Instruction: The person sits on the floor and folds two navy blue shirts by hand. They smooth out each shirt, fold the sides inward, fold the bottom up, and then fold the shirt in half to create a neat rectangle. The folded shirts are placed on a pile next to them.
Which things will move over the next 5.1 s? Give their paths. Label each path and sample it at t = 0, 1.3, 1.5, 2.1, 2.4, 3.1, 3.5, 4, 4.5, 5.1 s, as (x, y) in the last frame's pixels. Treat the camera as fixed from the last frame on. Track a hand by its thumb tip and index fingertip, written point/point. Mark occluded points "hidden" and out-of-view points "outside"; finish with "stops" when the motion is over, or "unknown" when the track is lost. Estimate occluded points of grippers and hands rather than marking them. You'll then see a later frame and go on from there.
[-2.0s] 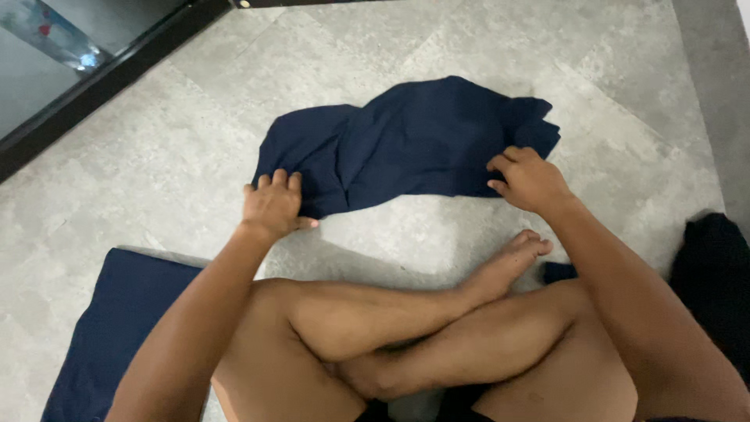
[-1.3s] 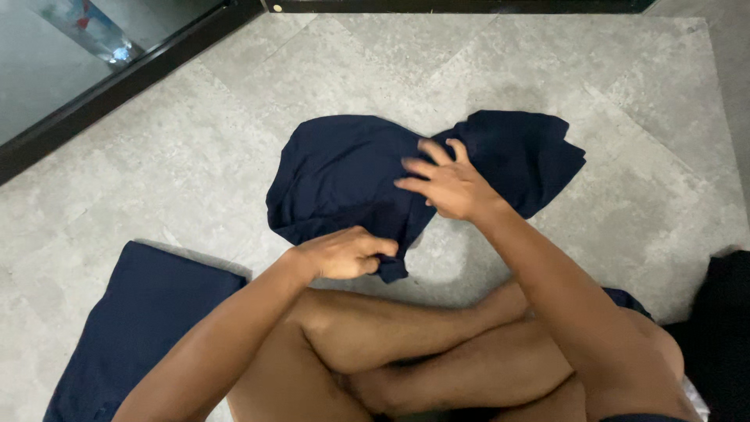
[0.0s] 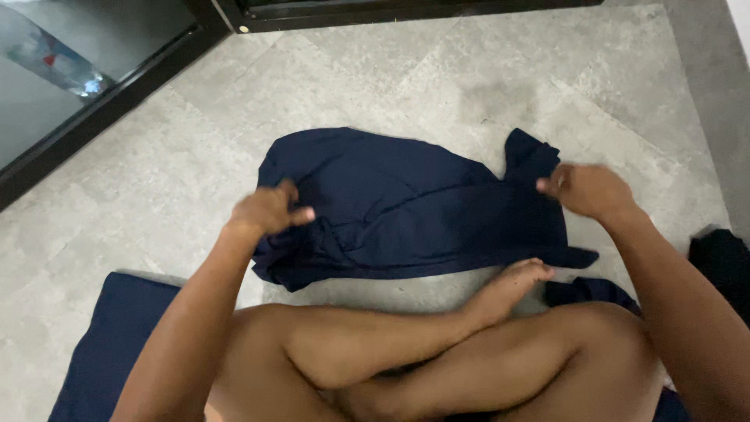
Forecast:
navy blue T-shirt: (404, 211) (399, 167) (397, 183) (397, 182) (399, 182) (396, 173) (396, 166) (401, 177) (401, 182) (405, 184)
left hand: (314, 214)/(292, 200) (281, 273)/(275, 257) (278, 292)/(264, 304) (249, 256)/(244, 225) (262, 299)/(273, 269) (277, 258)/(259, 214) (245, 212)/(222, 195) (257, 253)/(246, 227) (258, 279)/(249, 232) (260, 261)/(259, 245)
right hand: (541, 185)/(561, 186) (559, 258)/(547, 241) (569, 262)/(565, 253) (564, 275)/(550, 241) (575, 251)/(568, 236) (557, 239)/(565, 209) (560, 202)/(597, 160) (571, 232)/(579, 211) (574, 234)/(591, 249) (585, 246)/(586, 235)

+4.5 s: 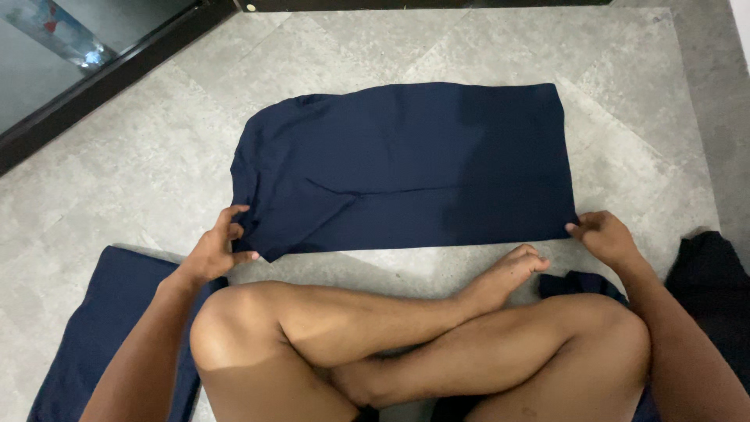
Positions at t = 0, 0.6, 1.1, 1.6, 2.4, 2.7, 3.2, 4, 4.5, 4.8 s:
left hand: (256, 257)/(248, 210) (258, 240)/(257, 224) (284, 213)/(280, 203) (279, 171)/(240, 142) (274, 214)/(246, 219) (266, 224)/(253, 223) (262, 216)/(255, 218) (259, 217)/(253, 214) (257, 215)/(252, 210) (259, 178)/(243, 175)
right hand: (569, 227)/(584, 242) (578, 240)/(580, 229) (575, 239)/(579, 234) (573, 238)/(579, 230) (460, 174)/(461, 162) (329, 176)/(321, 156) (321, 158)/(324, 142) (284, 149)/(287, 136) (340, 171)/(347, 161) (338, 161)/(347, 150)

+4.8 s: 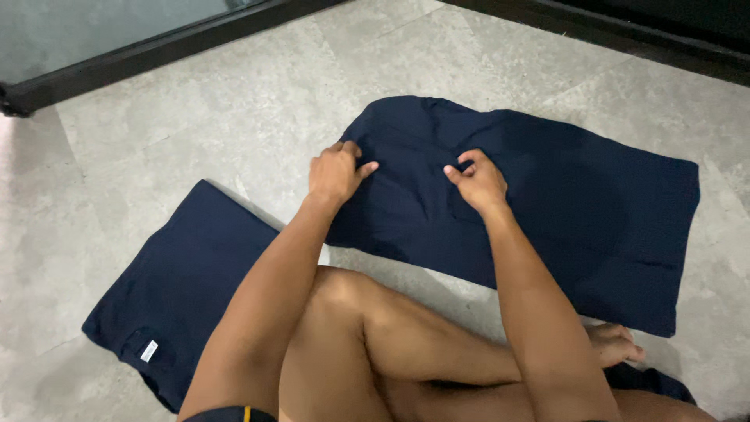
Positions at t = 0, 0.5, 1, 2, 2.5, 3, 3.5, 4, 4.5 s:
left hand: (374, 165)/(357, 156) (382, 144)/(380, 137) (374, 184)/(381, 188) (354, 233)/(333, 202) (337, 245)/(323, 209) (333, 245)/(323, 208) (355, 180)/(340, 156) (448, 98)/(459, 60) (424, 70)/(421, 71)
right hand: (449, 171)/(460, 162) (456, 169)/(460, 160) (436, 241)/(435, 236) (645, 299)/(651, 298) (657, 330)/(674, 359) (669, 333)/(663, 330) (692, 306)/(707, 320) (696, 206)/(700, 178) (710, 202)/(714, 192)

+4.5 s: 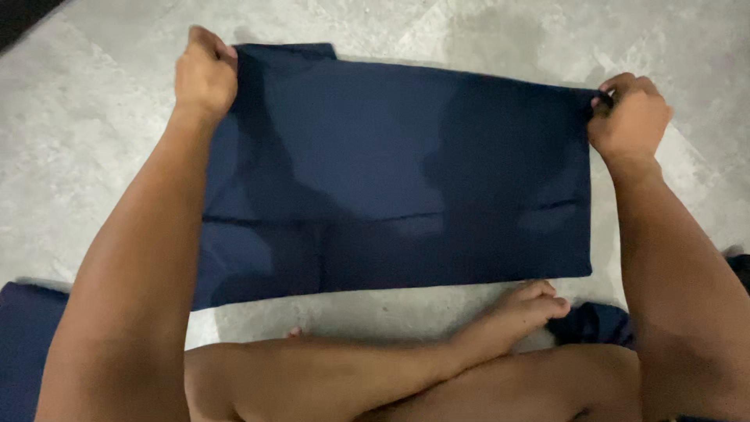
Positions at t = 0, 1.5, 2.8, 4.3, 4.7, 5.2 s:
navy blue T-shirt: (396, 178) (391, 220) (396, 215) stops
left hand: (225, 50)/(223, 52) (247, 270)/(241, 234) (182, 174)/(155, 158) (251, 247)/(247, 218) (249, 264)/(253, 233) (263, 245)/(271, 244)
right hand: (602, 105)/(603, 92) (587, 215)/(577, 195) (576, 172)/(590, 165) (560, 212)/(557, 191) (567, 200)/(570, 189) (567, 186)/(574, 183)

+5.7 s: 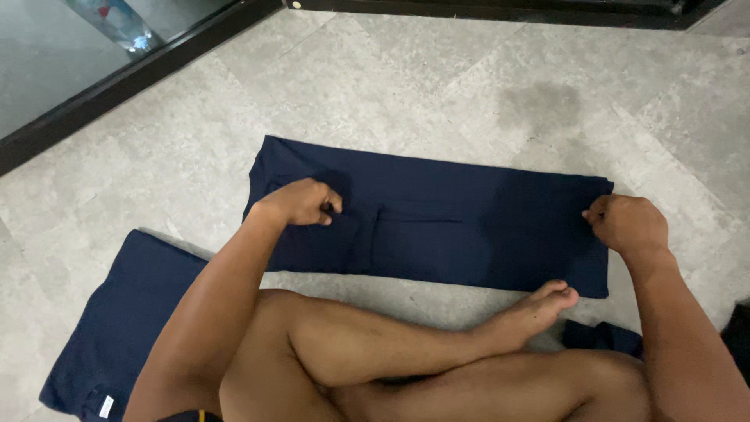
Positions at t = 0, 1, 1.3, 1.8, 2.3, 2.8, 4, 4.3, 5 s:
left hand: (326, 223)/(339, 214) (296, 178)/(284, 149) (297, 193)/(283, 166) (283, 200)/(281, 193) (289, 201)/(284, 194) (290, 205)/(284, 204) (296, 169)/(294, 167) (299, 176)/(285, 150) (282, 207)/(269, 173)
right hand: (586, 215)/(594, 213) (542, 238)/(540, 213) (488, 235)/(484, 207) (462, 246)/(459, 228) (368, 184)/(375, 178) (372, 205)/(380, 189) (363, 193)/(371, 146) (358, 194)/(363, 149) (373, 210)/(375, 185)

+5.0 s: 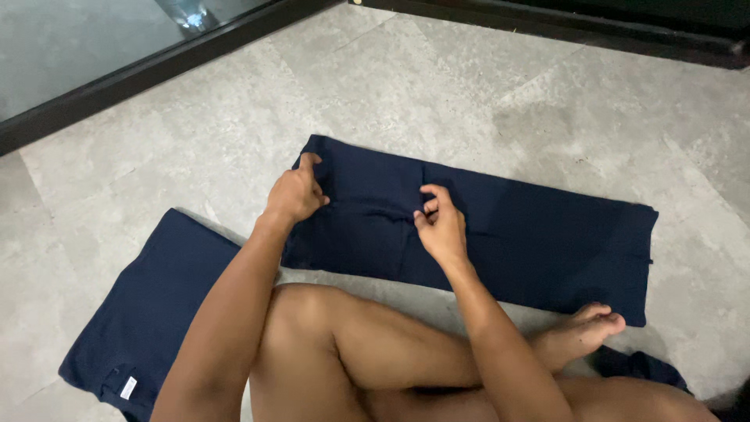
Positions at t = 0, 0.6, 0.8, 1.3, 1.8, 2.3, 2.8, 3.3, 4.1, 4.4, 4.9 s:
left hand: (326, 202)/(317, 166) (333, 214)/(334, 161) (328, 221)/(314, 195) (319, 204)/(316, 198) (326, 209)/(328, 190) (334, 215)/(326, 205) (401, 177)/(398, 167) (652, 218)/(692, 211) (670, 223)/(679, 223) (683, 212)/(685, 212) (674, 206)/(674, 206)
right hand: (418, 215)/(423, 191) (405, 253)/(405, 211) (418, 241)/(414, 211) (423, 223)/(429, 223) (416, 239)/(412, 220) (492, 265)/(485, 237) (632, 325)/(638, 323) (643, 326)/(658, 332) (666, 322)/(676, 321) (684, 321)/(691, 322) (674, 318)/(684, 316)

